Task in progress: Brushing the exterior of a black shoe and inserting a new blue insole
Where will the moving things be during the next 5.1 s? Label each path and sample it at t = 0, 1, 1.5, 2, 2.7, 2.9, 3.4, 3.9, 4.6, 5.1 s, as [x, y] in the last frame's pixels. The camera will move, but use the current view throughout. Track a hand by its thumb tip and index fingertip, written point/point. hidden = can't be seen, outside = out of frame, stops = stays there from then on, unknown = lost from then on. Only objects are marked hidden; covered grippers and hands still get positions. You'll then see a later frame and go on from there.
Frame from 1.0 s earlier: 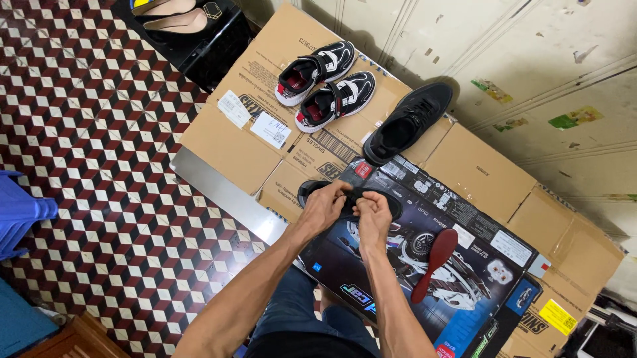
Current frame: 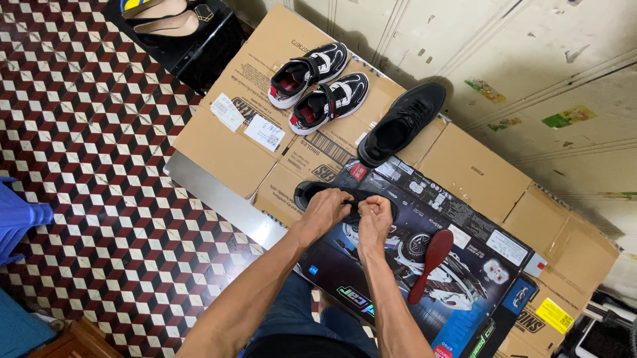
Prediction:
black lace-up sneaker: [350, 204] [347, 205] [372, 201] [441, 154] [438, 155] [438, 153] [439, 150] [400, 147] [189, 137] [79, 122]
black lace-up sneaker: [401, 123] [401, 123] [401, 123] [401, 123] [410, 122] [407, 127] [401, 132] [350, 145] [172, 159] [73, 149]
left hand: [349, 206]/[352, 199] [340, 209]/[343, 199] [355, 229]/[351, 231] [416, 193]/[427, 186] [387, 161]/[396, 151] [384, 165]/[395, 158] [378, 173]/[387, 167] [345, 207]/[349, 199] [190, 212]/[188, 205] [90, 199]/[88, 188]
right hand: [362, 206]/[368, 199] [367, 206]/[373, 202] [363, 229]/[364, 224] [434, 189]/[436, 184] [414, 177]/[421, 176] [423, 173]/[424, 173] [397, 190]/[405, 177] [374, 204]/[377, 200] [210, 199]/[211, 196] [117, 175]/[120, 173]

